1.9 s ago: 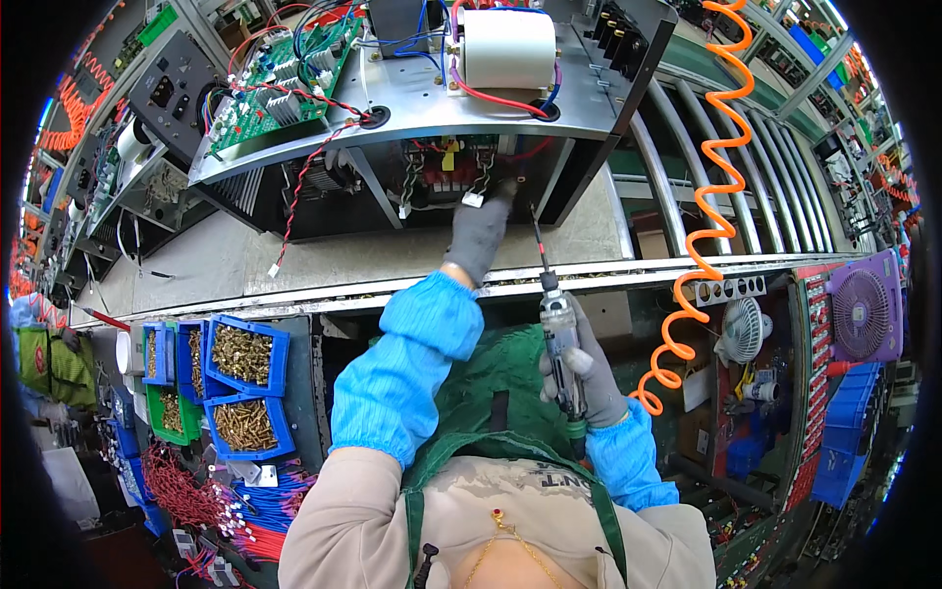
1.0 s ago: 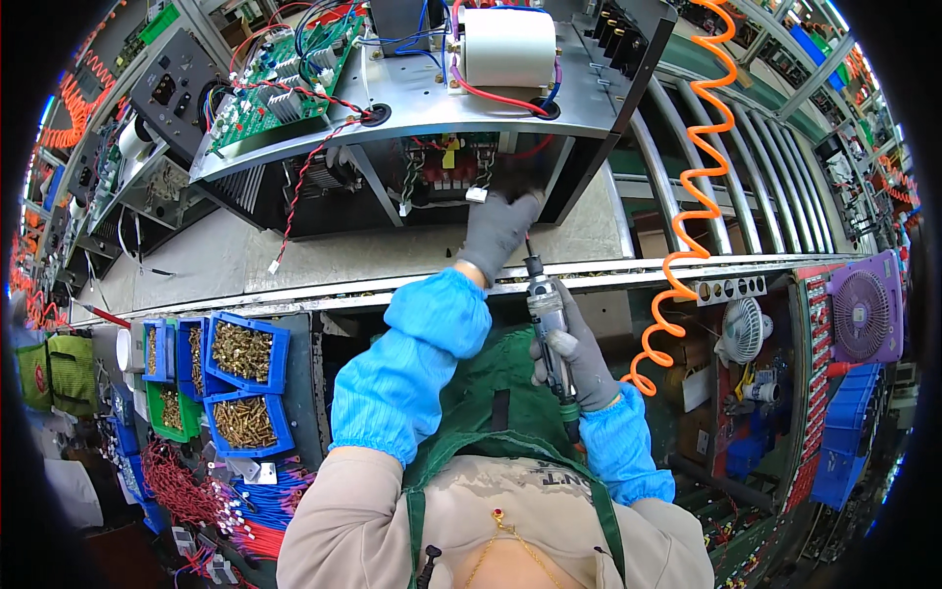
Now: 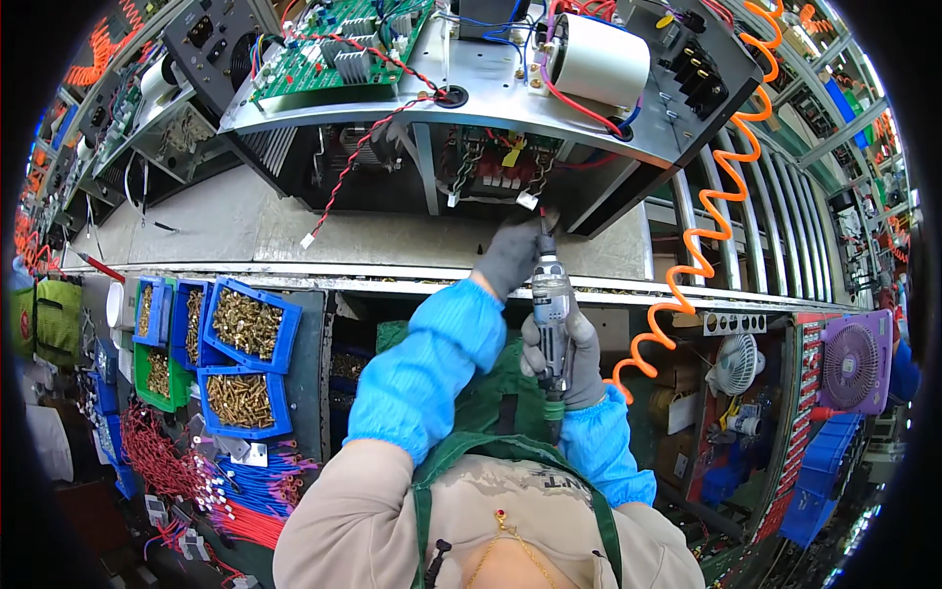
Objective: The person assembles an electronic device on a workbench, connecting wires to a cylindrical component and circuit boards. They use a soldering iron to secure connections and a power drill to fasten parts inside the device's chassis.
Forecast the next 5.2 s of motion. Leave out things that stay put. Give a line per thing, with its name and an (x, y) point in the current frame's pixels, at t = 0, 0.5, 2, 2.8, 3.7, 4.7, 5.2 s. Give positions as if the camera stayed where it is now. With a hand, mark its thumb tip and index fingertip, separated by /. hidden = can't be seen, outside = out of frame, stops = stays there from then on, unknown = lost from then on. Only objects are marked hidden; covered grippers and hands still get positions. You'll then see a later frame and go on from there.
pneumatic screwdriver: (552, 324) (537, 322) (637, 348) (654, 319) hidden hidden hidden
metal device chassis with red wiring: (493, 96) (493, 96) (493, 96) (493, 96) (522, 91) (823, 118) (823, 118)
metal device chassis with green board and white capacitor: (169, 103) (169, 103) (169, 103) (169, 103) (169, 103) (169, 103) (138, 74)
gray conveyor pallet: (390, 239) (390, 239) (390, 239) (390, 239) (498, 37) outside outside
left hand: (550, 215)/(548, 224) (556, 191)/(548, 196) (167, 384)/(180, 363) (159, 222)/(162, 202) (295, 141)/(307, 123) (494, 115)/(490, 119) (203, 73)/(183, 73)
right hand: (587, 315)/(545, 298) (559, 310)/(536, 279) (657, 374)/(647, 333) (670, 306)/(677, 303) (873, 173)/(892, 188) (827, 229)/(842, 221) (684, 161)/(672, 141)

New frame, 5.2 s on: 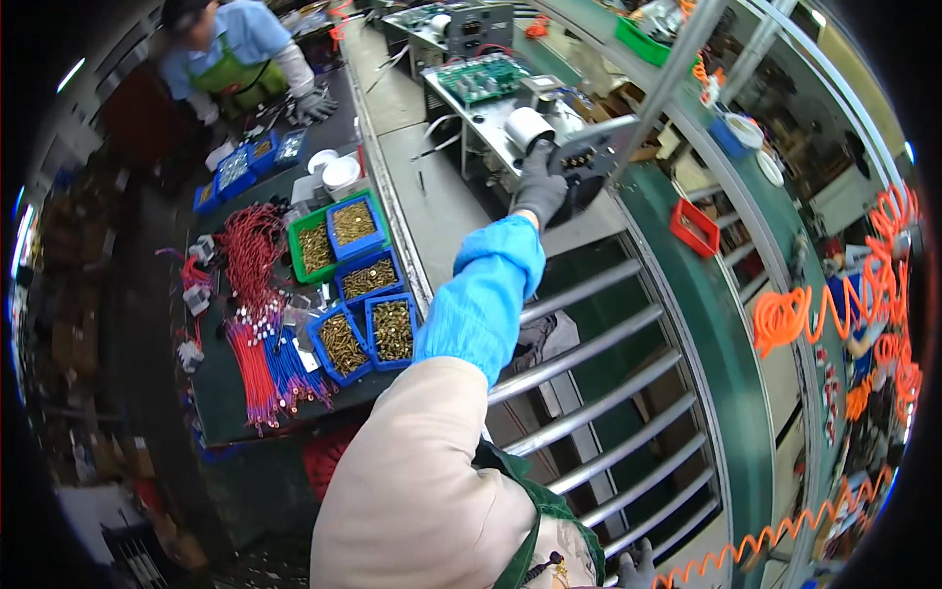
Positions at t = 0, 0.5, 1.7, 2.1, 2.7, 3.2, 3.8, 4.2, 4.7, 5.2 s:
metal device chassis with green board and white capacitor: (523, 133) (551, 184) (654, 362) (655, 383) (647, 377) (612, 407) (623, 413) stops
small circuit board with red capacitors: hidden hidden hidden hidden hidden (838, 364) (818, 358) (711, 438) hidden hidden
gray conveyor pallet: (449, 206) (462, 265) (524, 388) (534, 420) (695, 355) stops
left hand: (555, 175)/(548, 143) (621, 288)/(620, 255) (551, 345)/(554, 338) (565, 320)/(570, 313) (547, 286)/(554, 290) (499, 301)/(508, 312) (515, 322)/(518, 326) (507, 302)/(518, 310) (525, 326)/(522, 327) (357, 229)/(357, 226)
right hand: (626, 558)/(643, 542) (671, 460)/(684, 432) (726, 478)/(738, 461) (719, 492)/(747, 480) (696, 514)/(735, 494) (717, 527)/(737, 509) (805, 365)/(814, 361) (694, 444)/(705, 443) (694, 438)/(701, 434) (704, 438)/(703, 443)

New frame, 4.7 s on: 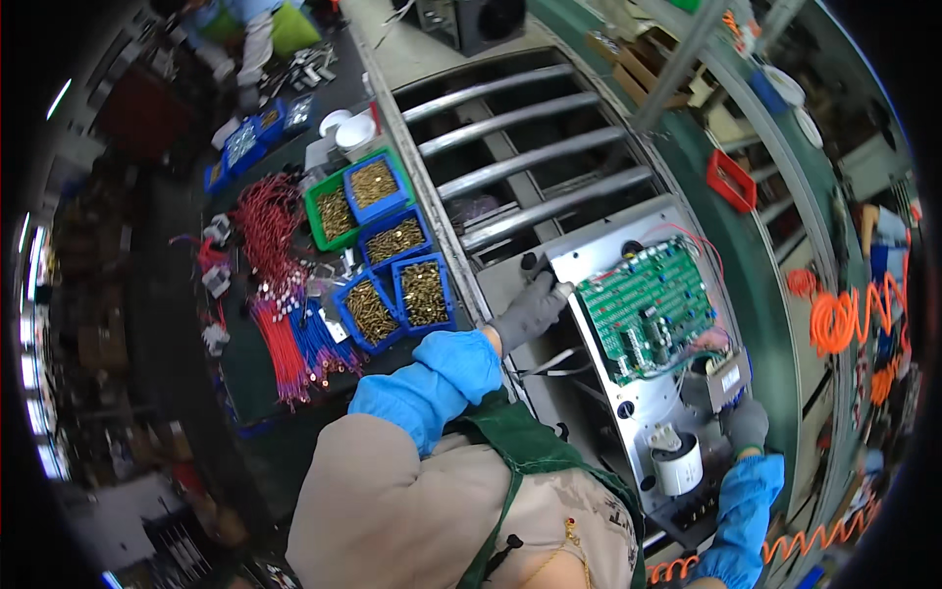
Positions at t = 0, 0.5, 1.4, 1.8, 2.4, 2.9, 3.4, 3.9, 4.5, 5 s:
pneumatic screwdriver: hidden hidden (572, 540) (552, 529) (675, 579) (745, 588) (768, 560) (769, 551) (772, 551) (787, 536)
left hand: (566, 285)/(561, 285) (382, 190)/(381, 186) (343, 151)/(345, 141) (534, 264)/(547, 254) (677, 483)/(682, 483) (705, 454)/(718, 445) (699, 452)/(708, 437) (711, 445)/(713, 448) (725, 454)/(717, 460) (693, 425)/(700, 413)
right hand: (729, 406)/(736, 402) (738, 407)/(737, 411) (542, 534)/(550, 529) (546, 522)/(556, 526) outside outside/(792, 580) (779, 568)/(816, 541) (785, 563)/(816, 536) (788, 564)/(818, 538) (804, 542)/(833, 516)

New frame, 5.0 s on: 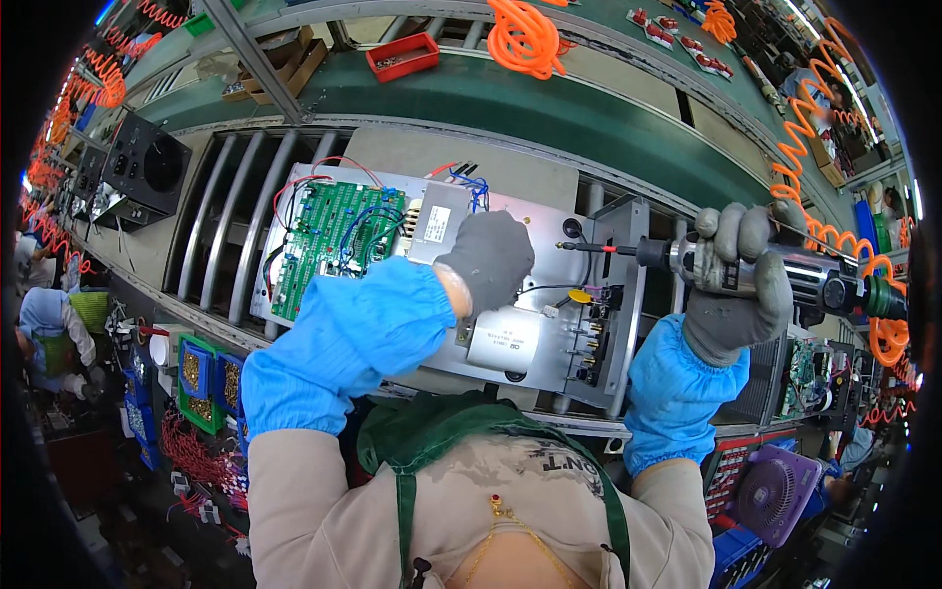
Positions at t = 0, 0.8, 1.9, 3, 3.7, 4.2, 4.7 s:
pneumatic screwdriver: (748, 272) (664, 175) (625, 182) (721, 177) (722, 184) (676, 139) (599, 111)
left hand: (504, 278)/(503, 260) (509, 228)/(503, 224) (512, 231)/(508, 229) (505, 213)/(508, 190) (493, 220)/(494, 202) (494, 224)/(491, 181) (491, 240)/(487, 199)
right hand: (774, 271)/(785, 189) (601, 175)/(612, 130) (548, 209)/(552, 158) (735, 152)/(734, 94) (721, 161)/(725, 99) (624, 115)/(629, 64) (534, 123)/(547, 81)

